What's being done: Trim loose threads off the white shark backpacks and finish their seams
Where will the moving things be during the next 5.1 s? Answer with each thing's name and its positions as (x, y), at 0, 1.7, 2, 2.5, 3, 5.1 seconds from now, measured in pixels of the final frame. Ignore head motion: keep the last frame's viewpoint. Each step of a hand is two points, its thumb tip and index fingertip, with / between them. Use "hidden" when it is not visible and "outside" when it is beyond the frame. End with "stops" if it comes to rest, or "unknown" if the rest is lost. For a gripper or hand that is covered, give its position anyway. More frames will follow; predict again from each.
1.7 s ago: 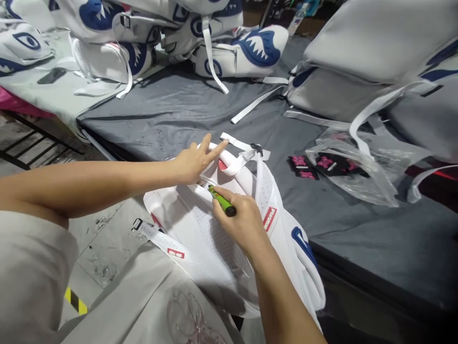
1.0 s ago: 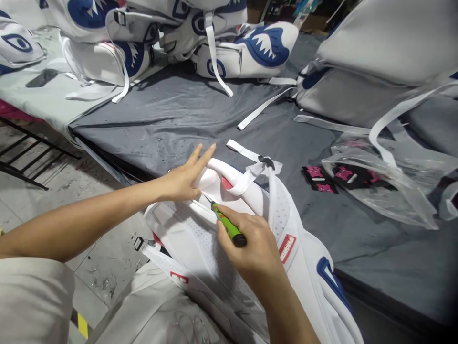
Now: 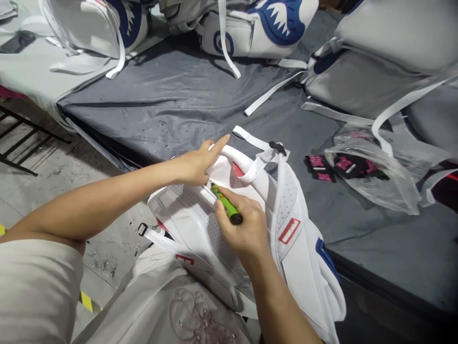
white shark backpack: (247, 244) (222, 226) (237, 223) (242, 224) (246, 237) (296, 258)
green thread trimming tool: (227, 204) (268, 224) (343, 178) (363, 180) (395, 184) hidden
black and pink tag: (316, 163) (316, 163) (316, 163) (316, 159) (350, 157) (281, 191)
left hand: (204, 176)/(227, 136) (210, 171)/(223, 136) (211, 170)/(225, 136) (213, 168)/(226, 136) (219, 169)/(232, 131) (302, 190)/(286, 196)
right hand: (218, 200)/(214, 187) (282, 211)/(271, 204) (353, 183)/(343, 167) (326, 171)/(319, 172) (402, 161)/(377, 158) unknown

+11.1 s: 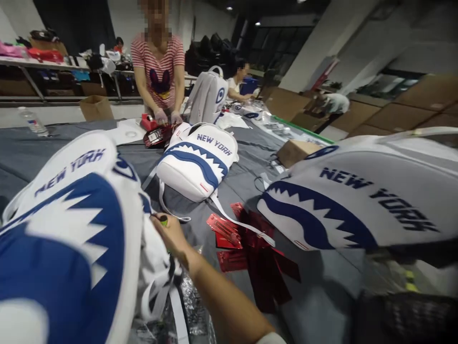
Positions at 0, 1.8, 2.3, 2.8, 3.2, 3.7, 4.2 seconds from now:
white shark backpack: hidden (234, 156) (289, 296) stops
green thread trimming tool: hidden (240, 200) outside hidden hidden hidden hidden
clear plastic bag of tags: hidden (181, 313) outside outside outside outside outside
white shark backpack: hidden (205, 161) (216, 187) stops

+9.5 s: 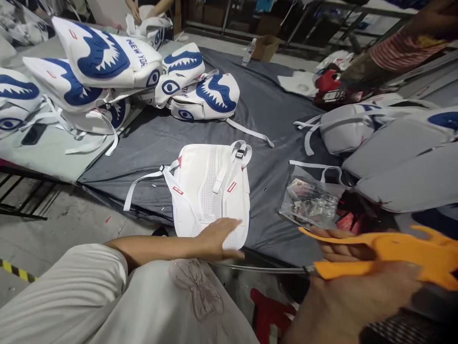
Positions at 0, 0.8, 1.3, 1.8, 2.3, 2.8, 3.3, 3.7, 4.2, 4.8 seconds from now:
white shark backpack: (212, 194) (185, 177) (184, 177) (181, 172) (189, 178) stops
orange air blow gun: (390, 256) (218, 171) (186, 183) (239, 170) (228, 195) (239, 197) (236, 236) (196, 239) (203, 232) (184, 266)
left hand: (239, 260)/(239, 225) (160, 193)/(151, 175) (153, 176)/(161, 186) (192, 207)/(190, 186) (181, 193)/(184, 193) (199, 200)/(198, 192) (148, 186)/(152, 187) (158, 180)/(171, 188) (157, 174)/(174, 185) (164, 177)/(179, 189)
right hand: (372, 239)/(312, 202) (217, 173)/(222, 181) (188, 174)/(197, 184) (239, 170)/(244, 181) (236, 189)/(238, 195) (237, 205)/(241, 209) (237, 245)/(242, 249) (196, 248)/(199, 250) (199, 238)/(204, 240) (180, 276)/(181, 278)

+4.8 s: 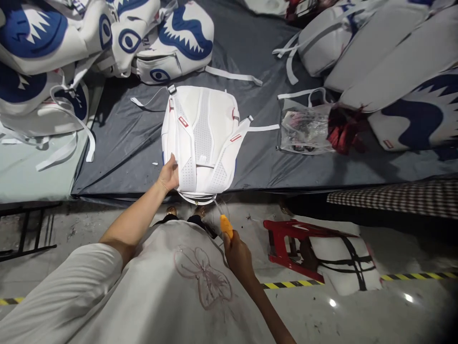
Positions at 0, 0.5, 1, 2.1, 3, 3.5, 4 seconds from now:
white shark backpack: (200, 141) (201, 140) (262, 110) (269, 142) (229, 123) (220, 119) (226, 118)
orange air blow gun: (226, 226) (219, 221) (257, 212) (277, 169) hidden hidden (249, 173)
left hand: (174, 153)/(192, 161) (209, 198)/(216, 181) (231, 129)/(202, 110) (280, 142)/(273, 147) (242, 106)/(230, 117) (213, 97)/(207, 109) (228, 102)/(217, 114)
right hand: (227, 235)/(227, 236) (220, 229)/(219, 230) (258, 223)/(240, 220) (271, 177)/(268, 182) unknown

